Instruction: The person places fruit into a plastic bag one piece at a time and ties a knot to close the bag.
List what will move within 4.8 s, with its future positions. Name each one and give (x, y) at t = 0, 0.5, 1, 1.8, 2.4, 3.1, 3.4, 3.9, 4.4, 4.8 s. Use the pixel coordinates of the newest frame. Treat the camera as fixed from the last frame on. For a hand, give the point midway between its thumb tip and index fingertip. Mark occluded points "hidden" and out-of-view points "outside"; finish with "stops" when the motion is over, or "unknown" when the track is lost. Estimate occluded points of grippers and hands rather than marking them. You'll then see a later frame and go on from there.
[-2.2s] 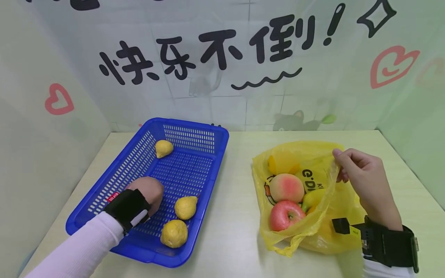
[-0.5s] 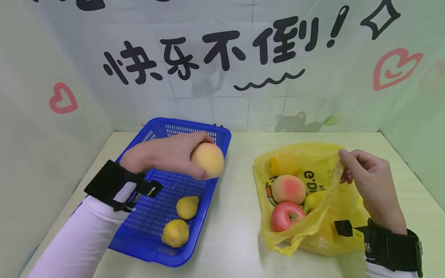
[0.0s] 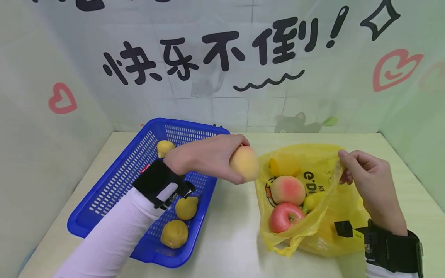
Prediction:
pale yellow peach: (244, 164) (277, 166) (301, 172) (315, 176) (321, 175) (323, 178) (323, 180) (324, 182) (321, 184) (315, 182)
left hand: (243, 165) (273, 165) (295, 170) (309, 176) (315, 177) (317, 182) (314, 182) (312, 181) (311, 186) (297, 167)

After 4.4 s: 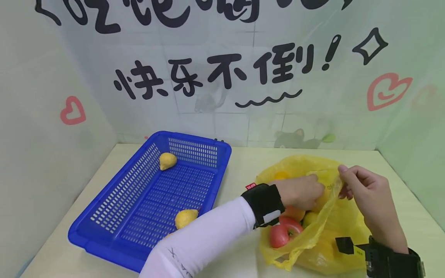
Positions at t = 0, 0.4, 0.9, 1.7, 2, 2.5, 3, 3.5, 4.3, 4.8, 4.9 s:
small yellow lemon: (168, 161) (168, 161) (168, 161) hidden hidden (173, 161) (170, 165) (174, 158) (231, 149) (253, 157) (260, 161)
left hand: (310, 200) (296, 179) (223, 147) (176, 148) (176, 152) (175, 157) (172, 162) (176, 154) (228, 148) (249, 157) (256, 160)

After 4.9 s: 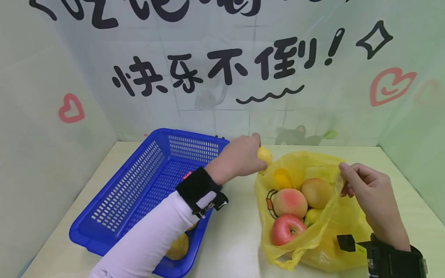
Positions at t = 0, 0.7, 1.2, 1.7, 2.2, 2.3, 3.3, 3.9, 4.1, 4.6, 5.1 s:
small yellow lemon: (263, 158) (301, 174) (313, 184) (320, 190) (322, 197) (322, 198) (321, 203) stops
left hand: (258, 158) (290, 176) (301, 183) (309, 189) (311, 196) (312, 196) (306, 207) (304, 199) (304, 196) (290, 183) (269, 168)

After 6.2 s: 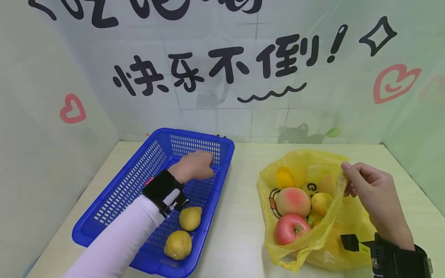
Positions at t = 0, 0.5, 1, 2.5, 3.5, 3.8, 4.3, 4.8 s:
yellow pear with stem: (191, 218) (191, 218) (188, 220) (182, 189) (240, 165) (249, 171) (267, 181) (289, 185)
left hand: (210, 171) (207, 196) (198, 214) (190, 187) (244, 162) (253, 168) (270, 178) (289, 185)
right hand: (333, 172) (333, 172) (332, 173) (334, 173) (337, 173) (337, 173) (339, 172) (349, 171)

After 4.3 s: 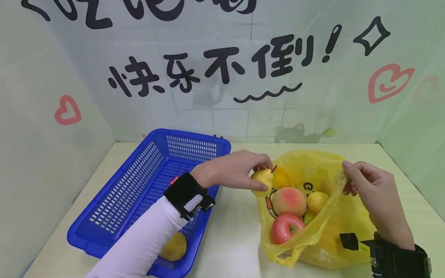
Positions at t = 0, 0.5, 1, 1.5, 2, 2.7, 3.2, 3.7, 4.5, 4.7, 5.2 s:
yellow pear with stem: (262, 181) (284, 185) (301, 192) (308, 198) (317, 206) (318, 208) stops
left hand: (266, 178) (285, 184) (300, 191) (309, 199) (315, 207) (316, 211) (314, 211) (295, 181) (203, 199) (191, 221) (179, 245)
right hand: (334, 171) (344, 170) stops

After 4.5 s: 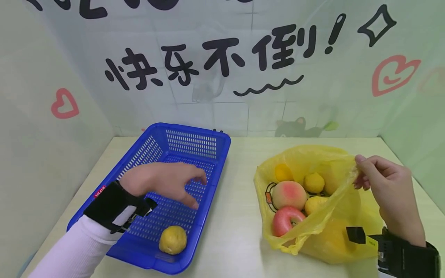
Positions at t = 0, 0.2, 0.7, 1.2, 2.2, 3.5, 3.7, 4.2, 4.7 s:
large wrinkled yellow pear: (173, 240) (173, 240) (172, 240) (173, 240) (170, 213) (278, 188) (297, 186) (317, 189) (328, 193)
left hand: (202, 194) (191, 216) (179, 239) (179, 241) (181, 203) (270, 183) (287, 181) (309, 185) (319, 189)

